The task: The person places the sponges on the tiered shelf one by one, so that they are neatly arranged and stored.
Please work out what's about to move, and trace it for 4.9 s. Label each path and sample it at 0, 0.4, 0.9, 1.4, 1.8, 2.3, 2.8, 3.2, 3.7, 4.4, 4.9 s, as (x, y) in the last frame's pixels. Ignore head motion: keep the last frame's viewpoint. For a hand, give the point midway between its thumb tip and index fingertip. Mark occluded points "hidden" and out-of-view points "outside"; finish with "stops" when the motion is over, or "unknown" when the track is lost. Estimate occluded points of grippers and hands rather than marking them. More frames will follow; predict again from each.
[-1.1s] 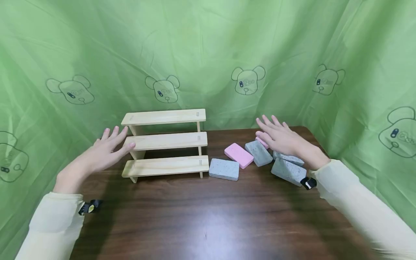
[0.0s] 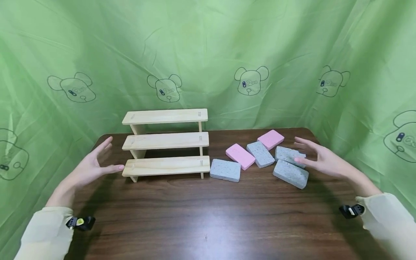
gray speckled sponge: (291, 174) (291, 174) (291, 174) (293, 172) (291, 173) (281, 176) (281, 176) (277, 176) (277, 172) (269, 161) (261, 154)
left hand: (113, 152) (115, 161) (119, 168) (121, 167) (122, 167) stops
right hand: (296, 149) (300, 167) (304, 178) (305, 177) (303, 175) (292, 178) (292, 178) (288, 177) (288, 173) (281, 161) (273, 155)

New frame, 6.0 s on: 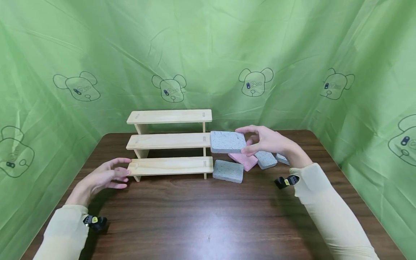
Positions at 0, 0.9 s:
gray speckled sponge: (228, 142) (184, 108)
right hand: (238, 141) (194, 110)

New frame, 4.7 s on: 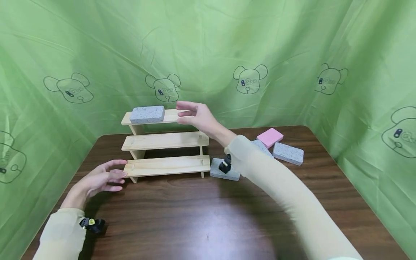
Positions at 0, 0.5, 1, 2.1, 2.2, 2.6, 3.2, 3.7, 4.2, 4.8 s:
right hand: (175, 111) (213, 128) (235, 151) (231, 166) (232, 167) (230, 167) (230, 171) stops

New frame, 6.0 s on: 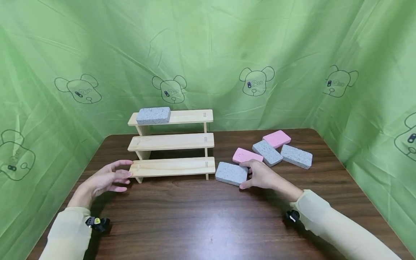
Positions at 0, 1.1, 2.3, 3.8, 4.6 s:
gray speckled sponge: (231, 174) (233, 164) (207, 116) (191, 110) (190, 112)
right hand: (240, 177) (242, 164) (217, 115) (200, 108) (199, 109)

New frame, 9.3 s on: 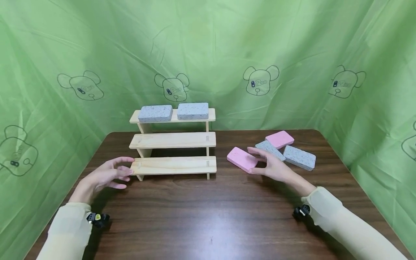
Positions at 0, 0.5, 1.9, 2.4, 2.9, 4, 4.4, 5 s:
pink sponge: (242, 160) (243, 160) (241, 159) (241, 159) (241, 159) (233, 138) (217, 135) (186, 131)
right hand: (249, 161) (248, 160) (248, 162) (248, 163) (248, 162) (242, 141) (227, 138) (195, 134)

